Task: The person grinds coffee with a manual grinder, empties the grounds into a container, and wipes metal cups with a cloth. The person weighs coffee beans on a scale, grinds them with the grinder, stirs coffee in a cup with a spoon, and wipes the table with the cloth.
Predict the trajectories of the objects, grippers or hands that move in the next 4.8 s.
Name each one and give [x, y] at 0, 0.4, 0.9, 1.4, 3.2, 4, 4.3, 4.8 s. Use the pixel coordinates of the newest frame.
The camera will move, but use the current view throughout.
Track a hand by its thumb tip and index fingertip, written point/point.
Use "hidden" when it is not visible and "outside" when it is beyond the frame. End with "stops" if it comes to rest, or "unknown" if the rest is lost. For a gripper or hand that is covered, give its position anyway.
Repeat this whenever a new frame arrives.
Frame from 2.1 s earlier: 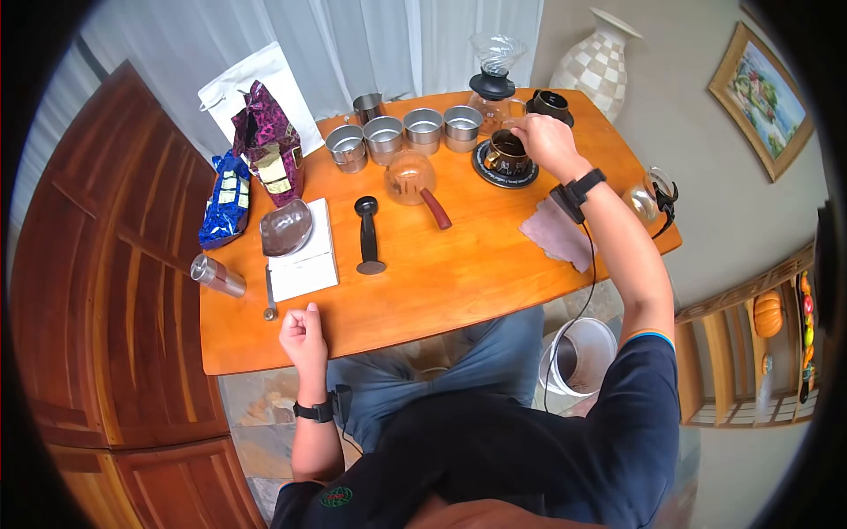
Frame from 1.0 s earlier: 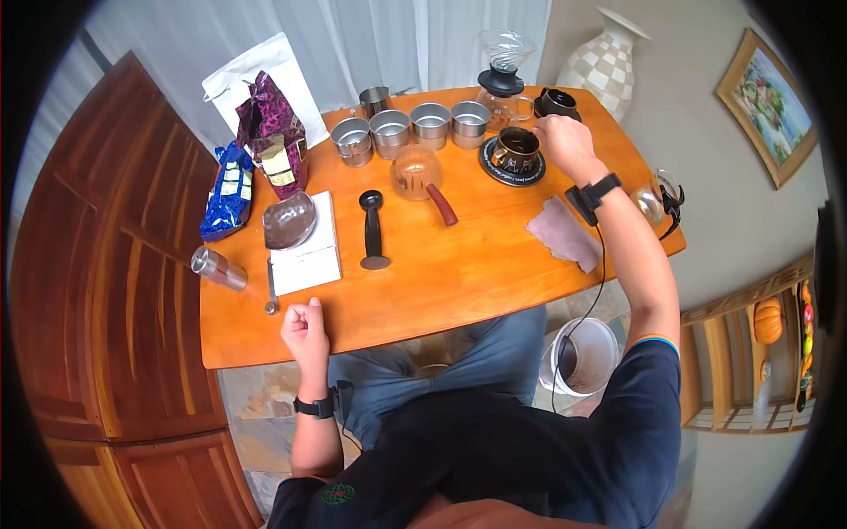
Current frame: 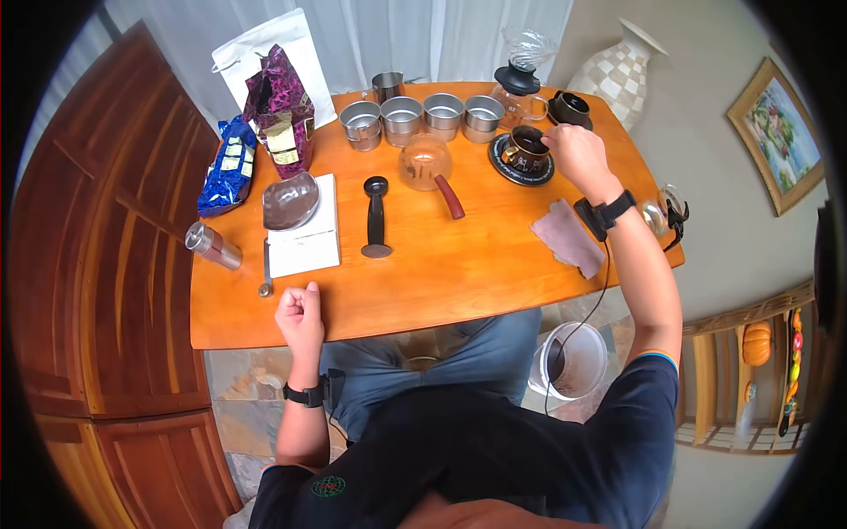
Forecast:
small thin spoon: [540, 140] [531, 126] [545, 141] [546, 132] [542, 141] [540, 139] [527, 129] [547, 140]
right hand: [548, 141]/[556, 145] [541, 131]/[549, 135] [552, 143]/[559, 146] [551, 132]/[556, 134] [551, 140]/[555, 145] [548, 140]/[556, 144] [538, 128]/[543, 130] [555, 140]/[560, 144]

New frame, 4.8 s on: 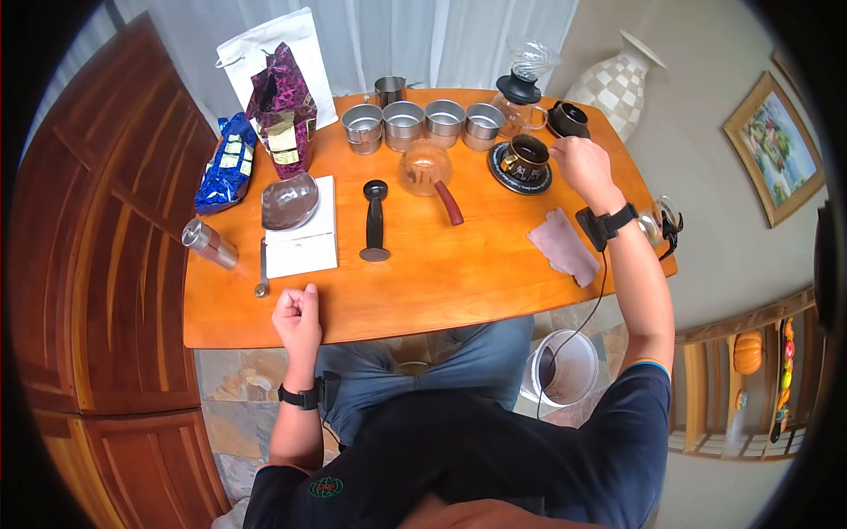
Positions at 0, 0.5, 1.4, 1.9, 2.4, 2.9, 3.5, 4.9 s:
small thin spoon: [547, 149] [540, 134] [545, 140] [530, 138] [545, 150] [542, 135] [531, 139] [547, 149]
right hand: [554, 150]/[559, 154] [544, 137]/[551, 141] [552, 142]/[556, 146] [539, 142]/[546, 146] [554, 152]/[557, 154] [551, 141]/[552, 143] [539, 141]/[544, 145] [558, 151]/[562, 157]

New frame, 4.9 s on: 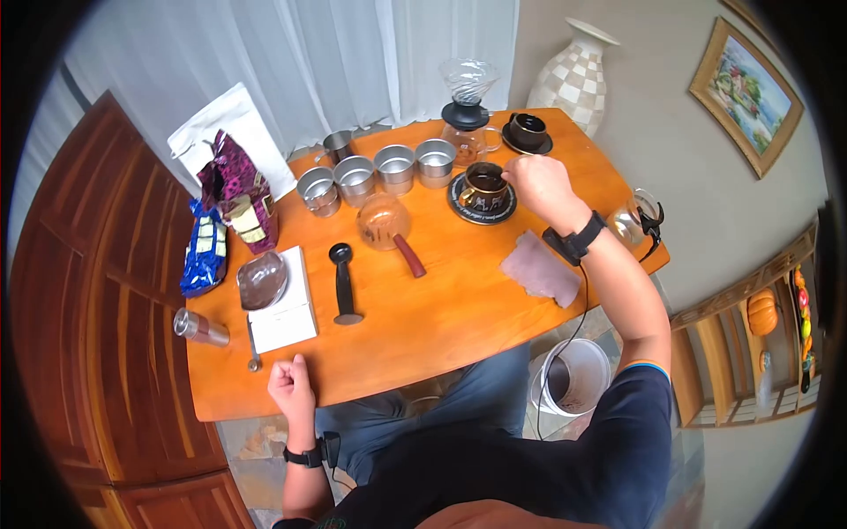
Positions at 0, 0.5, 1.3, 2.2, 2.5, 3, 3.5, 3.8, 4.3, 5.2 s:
small thin spoon: [499, 176] [494, 172] [488, 157] [491, 168] [497, 177] [497, 173] [480, 171] [496, 172] [481, 172] [481, 173]
right hand: [510, 175]/[516, 180] [505, 173]/[511, 173] [493, 157]/[495, 155] [496, 165]/[501, 165] [501, 175]/[507, 173] [501, 169]/[507, 168] [485, 169]/[491, 166] [499, 169]/[504, 168] [489, 170]/[494, 169] [488, 169]/[494, 168]

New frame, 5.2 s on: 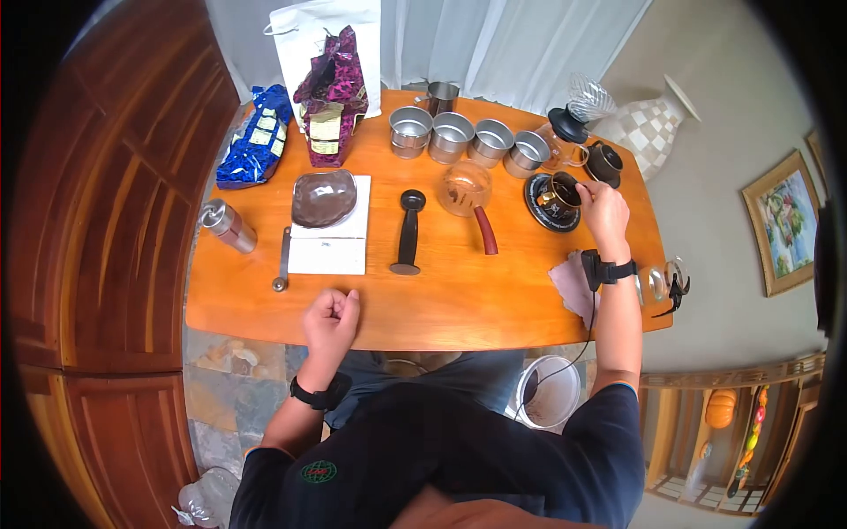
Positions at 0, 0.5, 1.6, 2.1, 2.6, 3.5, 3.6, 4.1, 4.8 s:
pink cleaning cloth: [572, 287] [572, 287] [572, 287] [572, 287] [572, 287] [572, 287] [572, 287] [572, 287] [531, 290]
small thin spoon: [573, 186] [578, 197] [576, 189] [575, 200] [586, 200] [573, 205] [571, 206] hidden hidden
right hand: [582, 187]/[585, 188] [586, 199]/[589, 199] [582, 191]/[586, 192] [583, 201]/[586, 202] [590, 202]/[594, 202] [580, 208]/[583, 208] [579, 211]/[582, 211] [585, 232]/[591, 225] [509, 325]/[529, 290]

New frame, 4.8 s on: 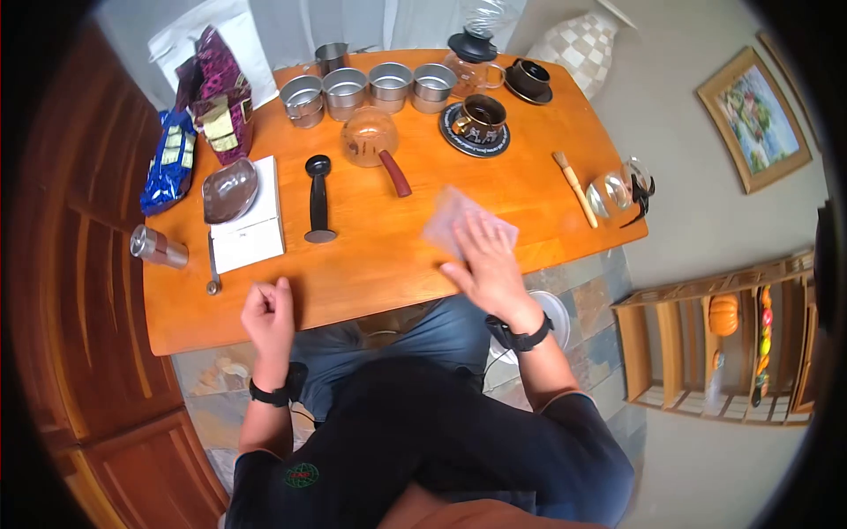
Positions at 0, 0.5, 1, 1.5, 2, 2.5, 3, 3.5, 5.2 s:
pink cleaning cloth: [466, 225] [436, 250] [472, 193] [432, 142] [442, 170] [549, 223] [537, 206] [529, 185] [526, 231]
left hand: [285, 281]/[282, 305] [453, 319]/[444, 257] [502, 231]/[477, 191] [457, 171]/[428, 132] [449, 216]/[438, 166] [523, 285]/[547, 234] [366, 354]/[379, 303] [211, 334]/[175, 311] [204, 341]/[172, 306]
right hand: [446, 267]/[461, 225] [501, 260]/[514, 232] [522, 256]/[537, 235] [519, 257]/[537, 235] [523, 256]/[538, 236] [531, 256]/[545, 226] [518, 227]/[532, 205] [519, 200]/[526, 169] [534, 273]/[526, 217]

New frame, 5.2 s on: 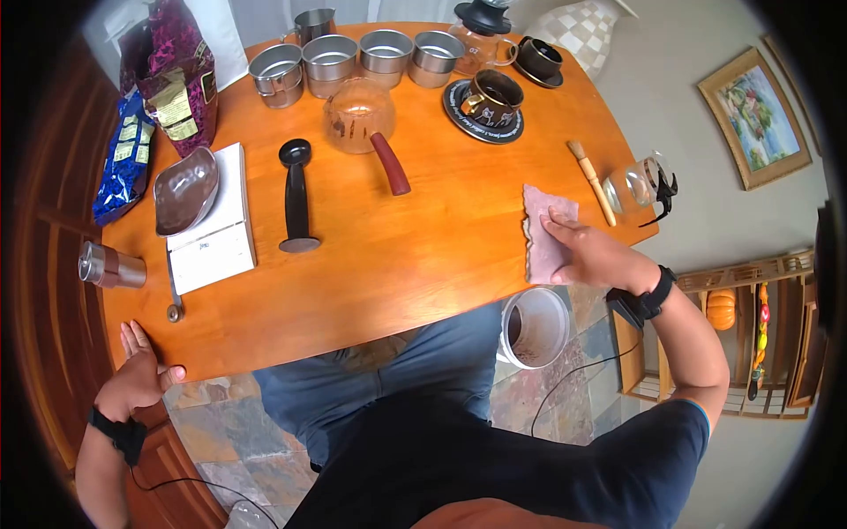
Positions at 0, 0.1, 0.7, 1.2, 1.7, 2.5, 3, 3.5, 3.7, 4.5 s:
pink cleaning cloth: [549, 233] [549, 231] [444, 202] [454, 235] [363, 233] [393, 287] [222, 347] [367, 294] [535, 253] [625, 244]
right hand: [557, 280]/[547, 216] [558, 277]/[545, 214] [465, 255]/[431, 199] [471, 277]/[445, 230] [383, 278]/[356, 227] [414, 328]/[385, 286] [251, 381]/[223, 356] [386, 341]/[366, 305] [528, 278]/[531, 248] [620, 246]/[624, 249]

